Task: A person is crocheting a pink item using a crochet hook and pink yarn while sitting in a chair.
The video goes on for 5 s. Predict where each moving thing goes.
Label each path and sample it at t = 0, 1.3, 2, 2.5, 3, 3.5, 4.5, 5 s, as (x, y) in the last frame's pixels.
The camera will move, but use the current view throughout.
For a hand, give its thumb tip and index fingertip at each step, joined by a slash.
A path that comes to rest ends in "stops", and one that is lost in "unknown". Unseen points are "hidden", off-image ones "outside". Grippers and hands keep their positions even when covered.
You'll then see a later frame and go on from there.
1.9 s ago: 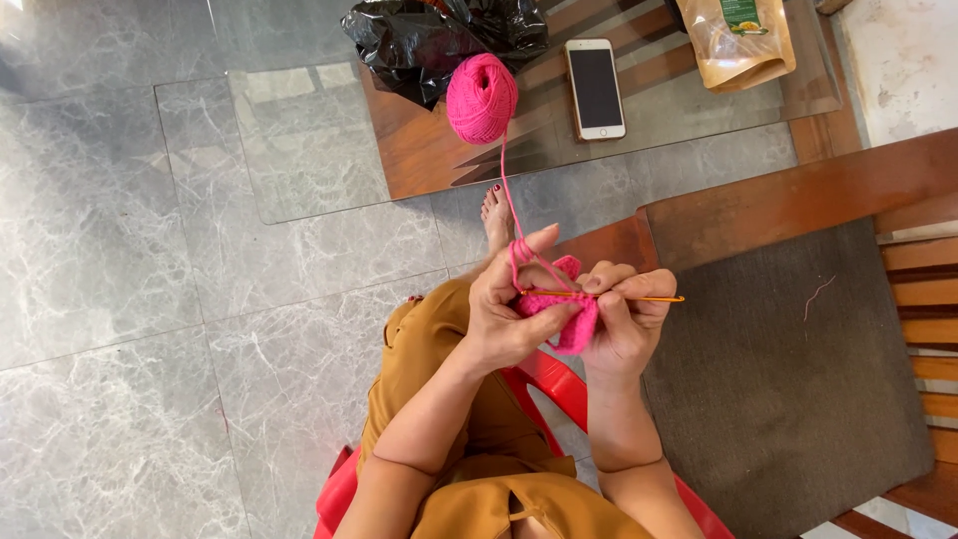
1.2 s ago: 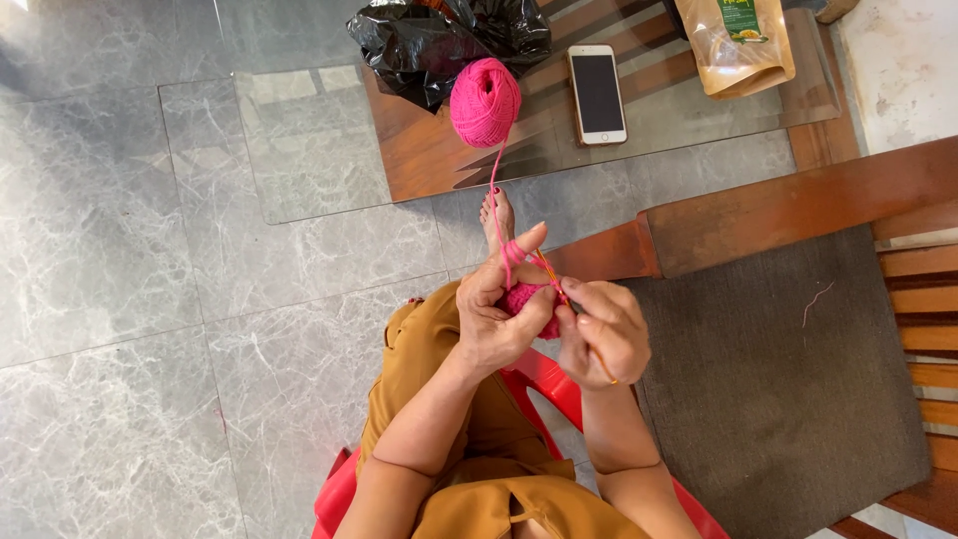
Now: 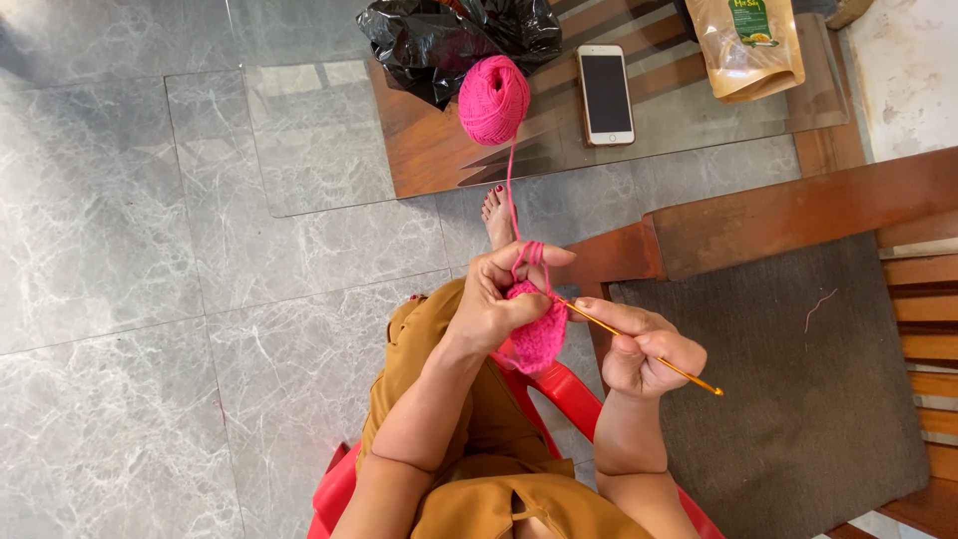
orange crochet hook: (639, 346) (588, 313) (612, 310) (597, 312) (612, 292) (593, 309) (654, 330) (638, 354)
pink crocheted piece: (534, 331) (550, 311) (565, 317) (560, 315) (575, 311) (555, 316) (543, 336) (540, 329)
left hand: (550, 300)/(566, 255) (569, 287)/(531, 221) (565, 293)/(524, 219) (566, 291)/(561, 236) (573, 294)/(567, 242) (563, 291)/(550, 230) (557, 311)/(555, 230) (550, 304)/(547, 295)
right hand: (627, 343)/(634, 344) (572, 319)/(590, 331) (601, 308)/(610, 330) (584, 318)/(591, 328) (617, 296)/(621, 296) (578, 312)/(592, 323) (653, 334)/(655, 333) (620, 357)/(604, 347)

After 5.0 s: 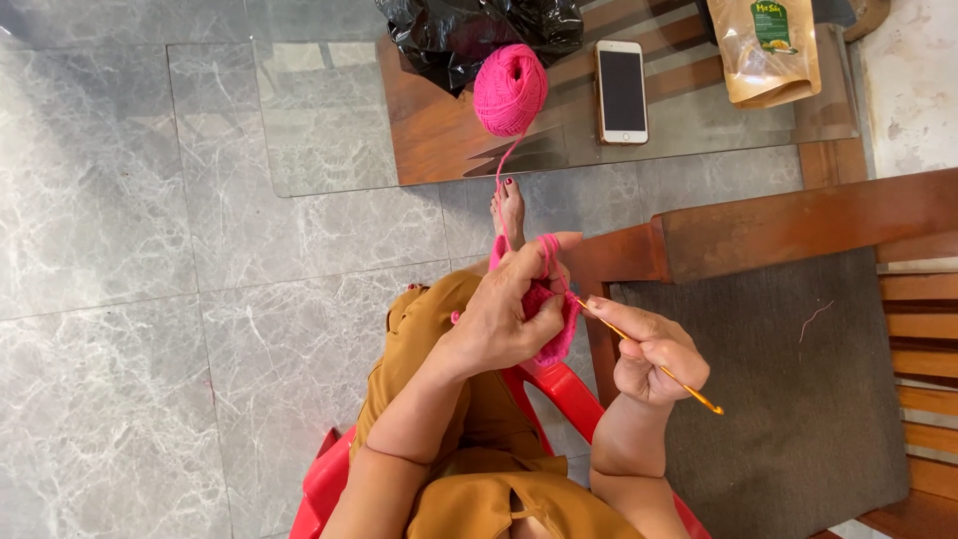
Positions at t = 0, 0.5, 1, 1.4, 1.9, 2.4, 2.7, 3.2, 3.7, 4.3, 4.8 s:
orange crochet hook: (648, 355) (636, 352) (682, 319) (619, 295) (663, 318) (654, 290) (627, 278) (610, 286) (630, 287) (608, 305) (644, 303)
pink crocheted piece: (551, 325) (570, 322) (568, 341) (594, 324) (640, 347) (613, 323) (591, 309) (572, 299) (591, 306) (567, 308) (572, 314)
left hand: (563, 300)/(562, 291) (570, 302)/(576, 299) (577, 314)/(594, 298) (590, 304)/(590, 289) (527, 235)/(549, 206) (565, 299)/(575, 190) (600, 293)/(507, 165) (594, 286)/(492, 177) (597, 313)/(516, 188) (598, 288)/(521, 194) (577, 289)/(514, 188)
right hand: (631, 357)/(613, 346) (609, 341)/(616, 363) (679, 318)/(688, 323) (622, 289)/(635, 292) (692, 298)/(679, 299) (670, 289)/(669, 290) (636, 279)/(646, 279) (604, 289)/(627, 295) (636, 294)/(639, 302) (591, 309)/(607, 324) (647, 308)/(648, 316)

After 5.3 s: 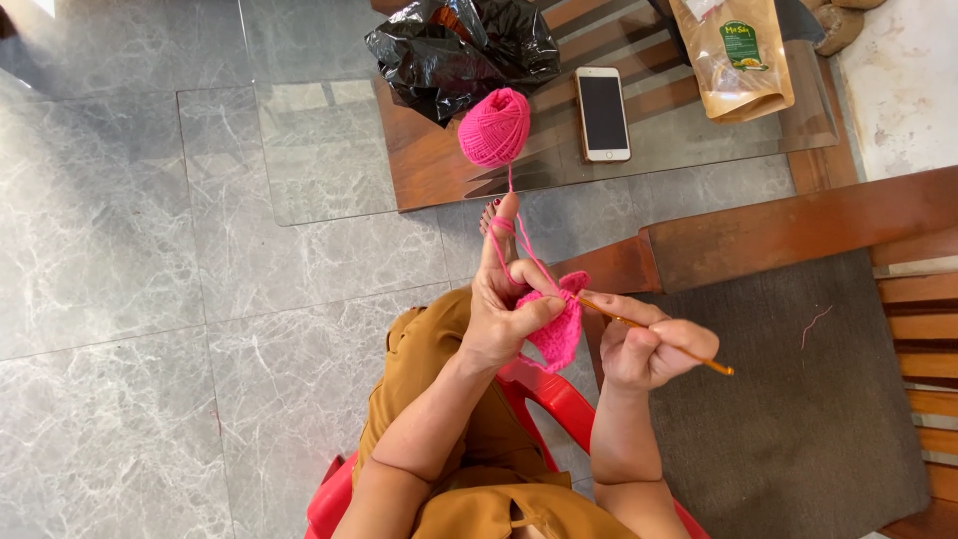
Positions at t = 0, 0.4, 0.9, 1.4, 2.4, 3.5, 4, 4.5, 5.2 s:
orange crochet hook: (654, 334) (652, 340) (607, 315) (602, 322) (648, 341) (652, 303) (663, 332) (636, 345) (640, 294)
pink crocheted piece: (552, 328) (558, 322) (572, 325) (554, 321) (551, 334) (547, 345) (554, 312) (550, 312) (566, 325)
left hand: (568, 306)/(503, 197) (574, 305)/(497, 209) (580, 304)/(489, 212) (584, 301)/(473, 216) (561, 311)/(516, 204) (565, 330)/(559, 237) (582, 287)/(537, 209) (562, 287)/(561, 253) (580, 311)/(559, 249)
right hand: (653, 340)/(660, 338) (642, 345)/(653, 342) (609, 324)/(614, 326) (583, 326)/(601, 329) (644, 346)/(647, 342) (664, 299)/(665, 304) (667, 329)/(672, 336) (620, 337)/(624, 359) (648, 291)/(655, 287)

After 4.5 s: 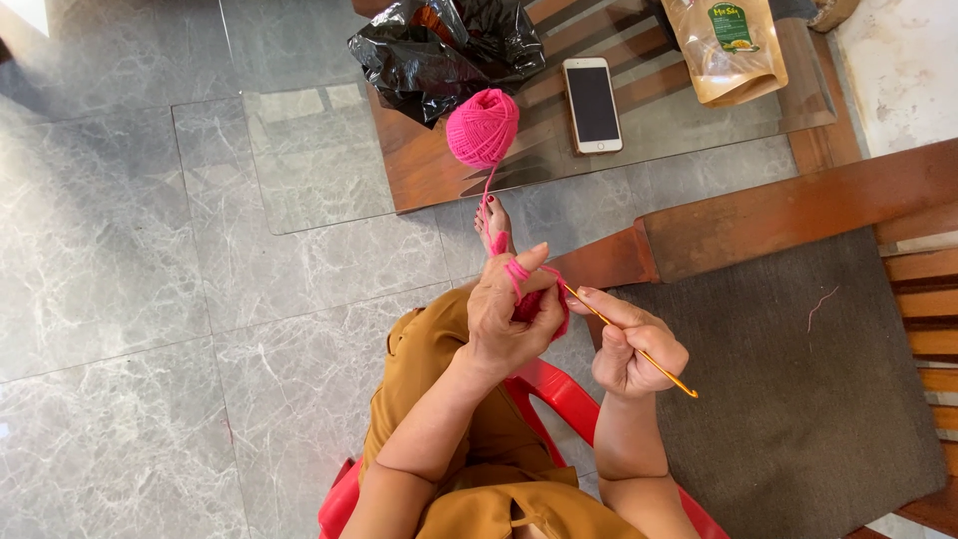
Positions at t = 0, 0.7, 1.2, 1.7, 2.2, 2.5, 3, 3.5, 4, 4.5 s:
orange crochet hook: (629, 338) (632, 286) (599, 299) (599, 295) (601, 295) (581, 308) (623, 303) (645, 320) (645, 341) (644, 355)
pink crocheted piece: (540, 308) (558, 321) (557, 315) (554, 303) (557, 307) (545, 321) (569, 319) (565, 333) (550, 339) (528, 358)
left hand: (552, 284)/(547, 249) (570, 306)/(546, 245) (572, 303)/(518, 213) (583, 315)/(525, 206) (568, 296)/(523, 225) (562, 296)/(511, 215) (561, 307)/(518, 220) (559, 311)/(519, 219) (552, 314)/(534, 235) (543, 322)/(561, 261)
right hand: (611, 331)/(618, 353) (640, 283)/(648, 278) (591, 304)/(615, 310) (589, 293)/(608, 297) (591, 294)/(613, 303) (567, 315)/(582, 327) (631, 305)/(630, 310) (644, 323)/(652, 321) (644, 350)/(657, 344) (637, 364)/(645, 358)

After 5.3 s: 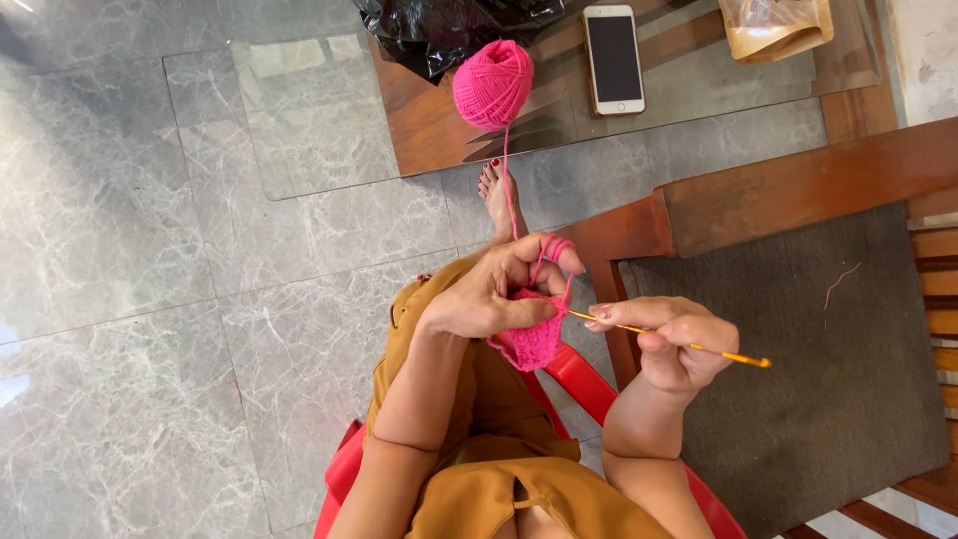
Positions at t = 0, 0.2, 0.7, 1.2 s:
orange crochet hook: (666, 337) (674, 316) (601, 261) (688, 290)
pink crocheted piece: (531, 332) (531, 334) (571, 284) (652, 335)
left hand: (558, 310)/(582, 265) (556, 311)/(572, 273) (587, 272)/(534, 192) (519, 283)/(527, 271)
right hand: (653, 344)/(664, 347) (676, 324)/(678, 325) (612, 254)/(616, 258) (718, 278)/(716, 275)

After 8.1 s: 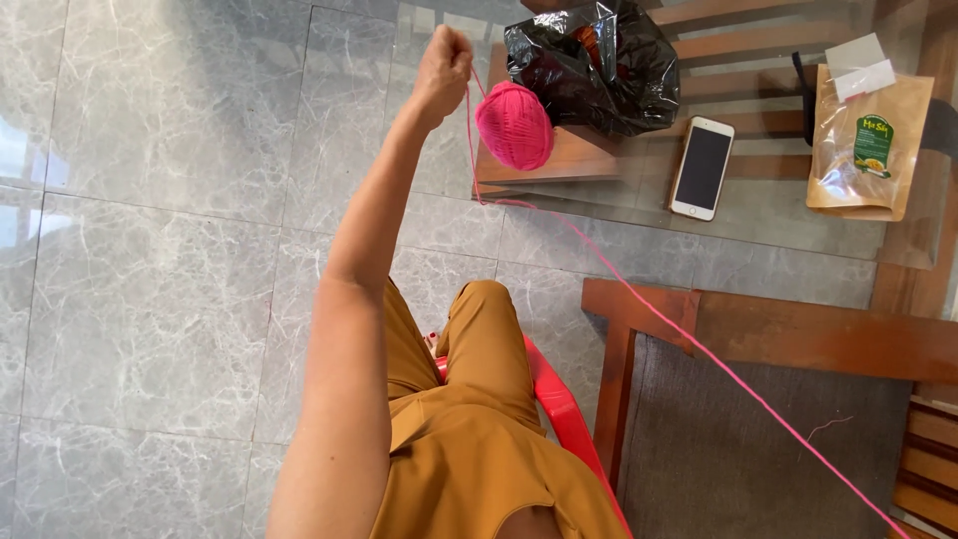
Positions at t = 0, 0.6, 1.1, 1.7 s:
pink crocheted piece: hidden hidden (877, 512) (716, 441)
ball of pink yarn: (513, 126) (539, 108) (532, 103) (637, 259)
left hand: (465, 52)/(469, 54) outside (419, 129)/(411, 103) outside

